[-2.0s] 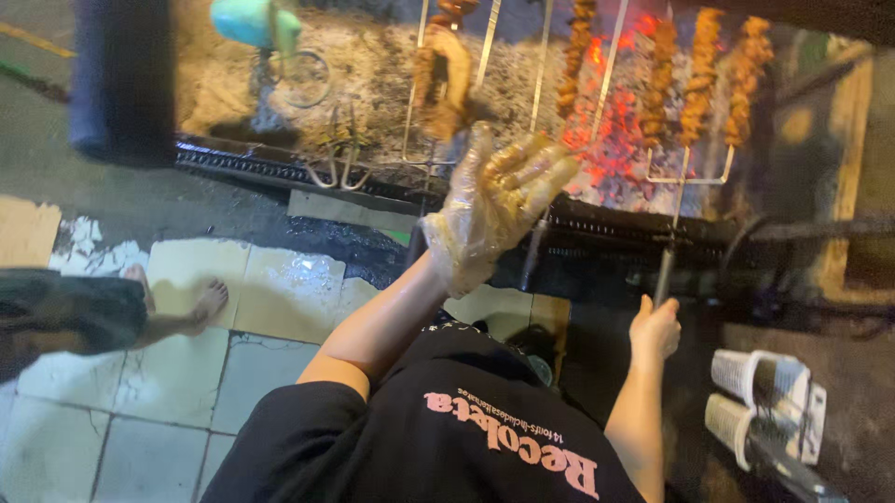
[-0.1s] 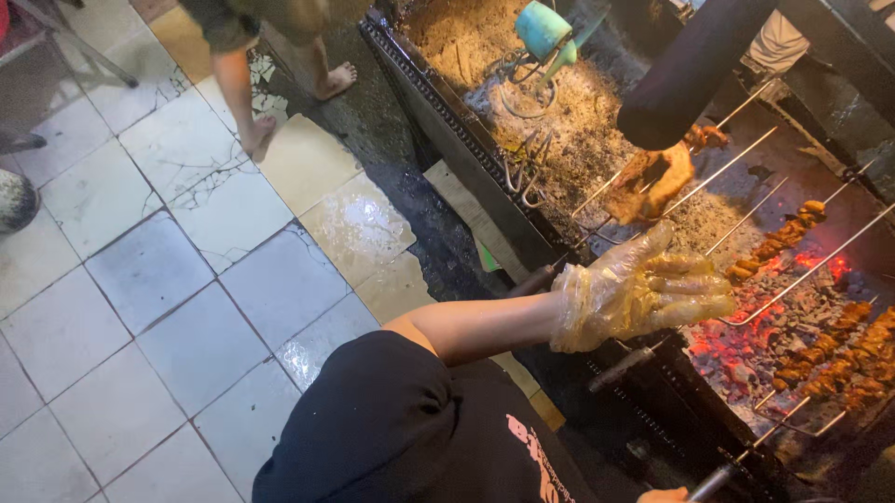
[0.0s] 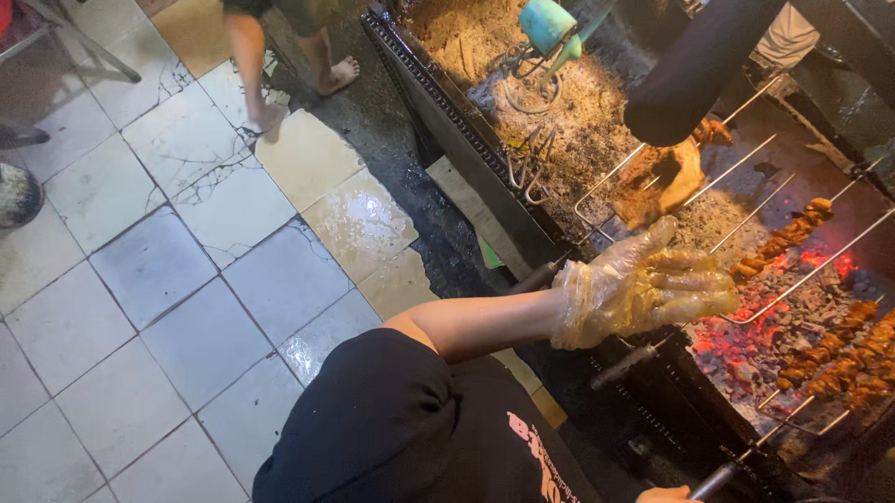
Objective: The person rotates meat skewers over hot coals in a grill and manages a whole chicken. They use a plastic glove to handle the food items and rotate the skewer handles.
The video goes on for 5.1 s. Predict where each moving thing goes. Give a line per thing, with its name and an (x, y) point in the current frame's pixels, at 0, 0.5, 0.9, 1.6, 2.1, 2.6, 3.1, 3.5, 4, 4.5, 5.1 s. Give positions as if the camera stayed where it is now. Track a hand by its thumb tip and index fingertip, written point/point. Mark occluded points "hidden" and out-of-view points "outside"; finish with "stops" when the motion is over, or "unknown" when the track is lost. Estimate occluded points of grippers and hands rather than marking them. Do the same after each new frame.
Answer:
three-pronged skewer with three rows of meat and metal handle: (828, 381) (839, 369) (826, 378) (823, 368) (821, 375) (836, 368) (826, 365) stops
left hand: (665, 221)/(712, 262) (653, 210)/(692, 249) (675, 216)/(706, 253) (679, 224)/(712, 259) (678, 231)/(713, 266) (687, 229)/(707, 260) (665, 220)/(694, 251) (665, 221)/(695, 255) (636, 206)/(674, 243) (625, 195)/(665, 234) (626, 209)/(674, 245)
right hand: (684, 465)/(692, 487) (692, 473)/(700, 493) (697, 469)/(672, 477) (686, 456)/(679, 475) (682, 464)/(677, 482) (714, 452)/(716, 473) (690, 451)/(693, 469) (616, 364)/(638, 371) (639, 372)/(630, 363) (639, 367)/(624, 358) (640, 355)/(630, 358)

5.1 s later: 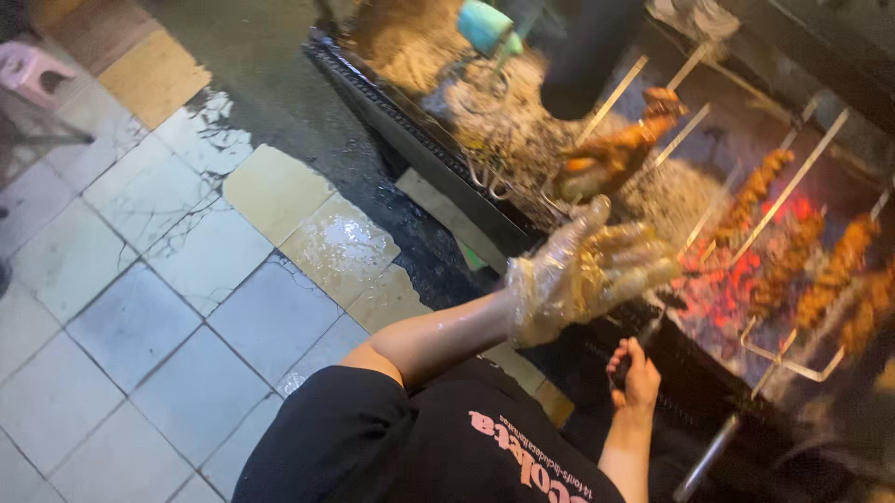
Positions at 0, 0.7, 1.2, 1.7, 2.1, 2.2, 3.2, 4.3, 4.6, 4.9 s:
three-pronged skewer with three rows of meat and metal handle: (803, 323) (803, 323) (803, 323) (803, 323) (809, 306) (803, 304) (758, 292) (758, 292) (755, 302) (756, 287)
three-pronged skewer with one row of meat and dark handle: (716, 243) (712, 243) (706, 252) (689, 210) stops
left hand: (592, 199)/(644, 226) (603, 203)/(655, 235) (628, 223)/(677, 256) (631, 223)/(677, 258) (641, 231)/(684, 269) (639, 228)/(684, 264) (485, 191)/(533, 220) (472, 200)/(521, 229) (477, 204)/(528, 235) (485, 203)/(533, 233)
right hand: (631, 336)/(623, 341) (624, 342)/(627, 354) (624, 354)/(637, 366) (668, 422)/(719, 435) (684, 423)/(685, 440) (677, 417)/(674, 434) (656, 404)/(678, 420) (693, 414)/(664, 418) (671, 407)/(655, 422) (664, 396)/(667, 416)

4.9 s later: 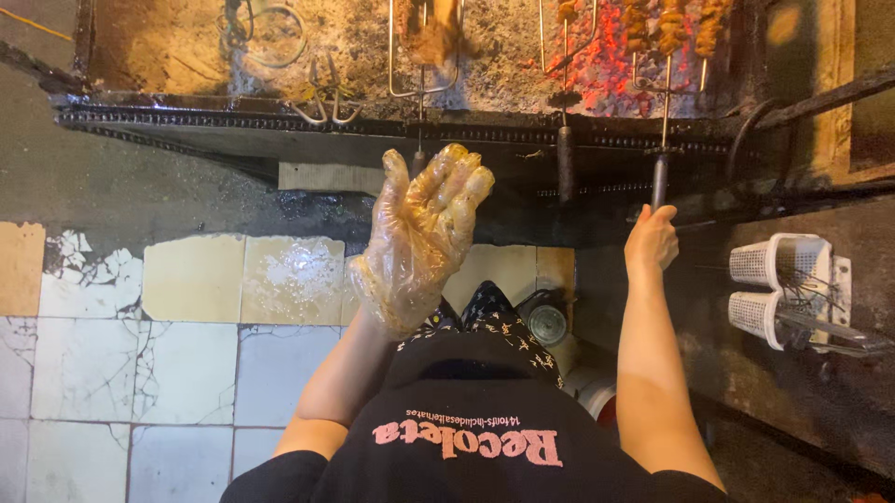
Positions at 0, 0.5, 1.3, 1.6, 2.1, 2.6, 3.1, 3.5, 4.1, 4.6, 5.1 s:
three-pronged skewer with three rows of meat and metal handle: (670, 59) (660, 58) (654, 70) (658, 74) (636, 83) (657, 61) (647, 74) (642, 93) (678, 71) (714, 57) (731, 40)
left hand: (384, 159)/(449, 153) (345, 164)/(411, 155) (376, 158)/(444, 155) (380, 161)/(448, 157) (342, 168)/(409, 160) (341, 171)/(414, 162) (363, 174)/(432, 170) (426, 167)/(455, 159) (423, 167)/(452, 168) (479, 155)/(508, 159) (523, 128)/(556, 136)
right hand: (647, 205)/(659, 219) (637, 210)/(644, 217) (643, 217)/(656, 226) (646, 222)/(657, 229) (617, 222)/(626, 236) (631, 199)/(641, 211) (644, 207)/(658, 220) (648, 207)/(666, 222) (661, 205)/(674, 218) (665, 206)/(676, 217) (683, 196)/(662, 219)

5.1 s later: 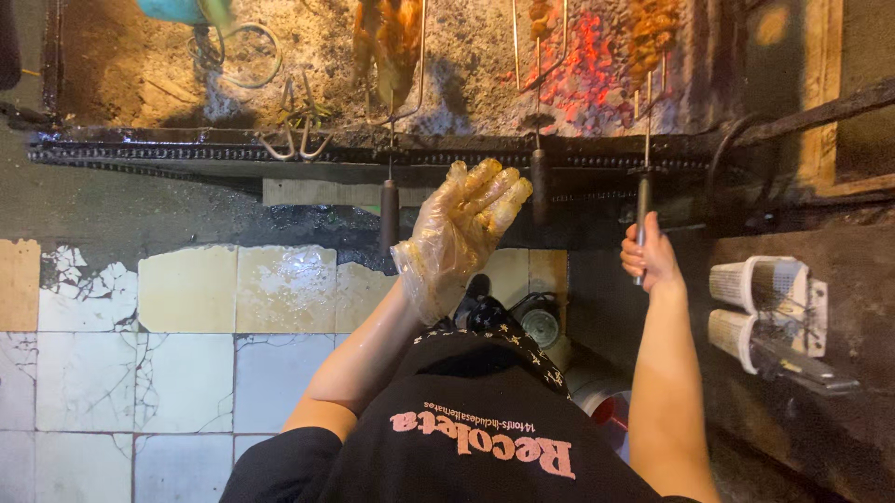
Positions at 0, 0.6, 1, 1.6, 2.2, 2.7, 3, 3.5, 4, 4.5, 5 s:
three-pronged skewer with three rows of meat and metal handle: (649, 75) (638, 82) (645, 83) (642, 83) (646, 78) (639, 85) (642, 90) (639, 77) (644, 70) (637, 68) (632, 67)
left hand: (450, 165)/(492, 168) (480, 125)/(509, 131) (466, 122)/(495, 124) (466, 135)/(479, 137) (500, 195)/(495, 142) (402, 163)/(374, 123) (457, 191)/(457, 198) (555, 209)/(535, 213) (531, 179)/(533, 195) (512, 186)/(529, 205) (513, 187)/(528, 205)
right hand: (653, 212)/(632, 236) (621, 233)/(632, 242) (629, 233)/(640, 242) (628, 233)/(638, 244) (628, 235)/(653, 233) (631, 225)/(629, 244) (628, 231)/(635, 248) (628, 222)/(621, 243) (620, 231)/(633, 239) (618, 219)/(619, 236) (614, 218)/(619, 235)

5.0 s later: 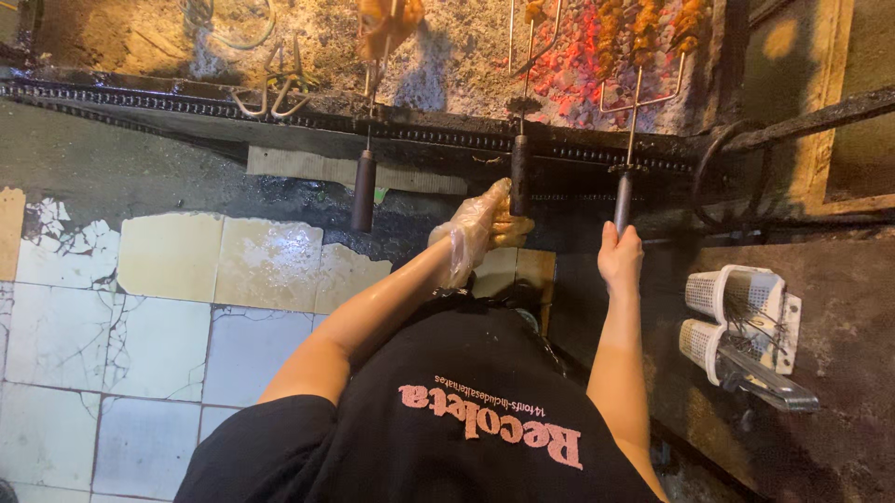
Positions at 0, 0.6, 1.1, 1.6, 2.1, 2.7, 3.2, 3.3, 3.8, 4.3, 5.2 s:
three-pronged skewer with one row of meat and dark handle: (533, 27) (533, 27) (533, 27) (533, 27) (533, 27) (533, 27) (533, 27) (533, 27) (538, 31) (541, 33) (504, 44)
left hand: (505, 180)/(521, 201) (499, 180)/(520, 204) (497, 182)/(517, 204) (492, 182)/(508, 205) (476, 177)/(490, 191) (476, 168)/(496, 182) (477, 169)/(499, 183) (477, 169)/(498, 183) (550, 185)/(527, 199) (562, 183)/(551, 196) (519, 208)/(501, 213)
right hand: (609, 222)/(614, 240) (620, 226)/(615, 233) (623, 225)/(610, 232) (623, 223)/(609, 230) (614, 224)/(618, 236) (620, 228)/(627, 238) stops

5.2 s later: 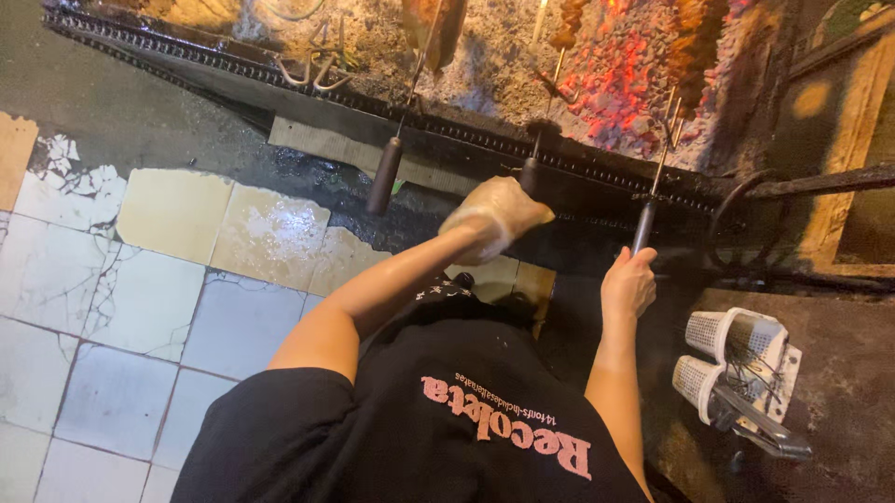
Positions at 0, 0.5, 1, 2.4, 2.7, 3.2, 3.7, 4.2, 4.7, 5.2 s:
three-pronged skewer with one row of meat and dark handle: (562, 52) (560, 59) (557, 70) (578, 58) (572, 63) stops
left hand: (543, 216)/(523, 218) (528, 220)/(510, 218) (531, 232)/(504, 222) (574, 218)/(519, 240) (560, 226)/(518, 241) (555, 221)/(512, 230) (549, 218)/(507, 219) (535, 158)/(535, 180) (505, 135)/(524, 168) (511, 136)/(535, 170)
right hand: (626, 248)/(639, 259) (625, 247)/(639, 260) (625, 251)/(638, 264) (642, 244)/(626, 255) (631, 245)/(625, 260) (630, 246)/(625, 261) (629, 246)/(623, 263) (636, 248)/(624, 261) (645, 248)/(625, 261) (629, 247)/(629, 261)

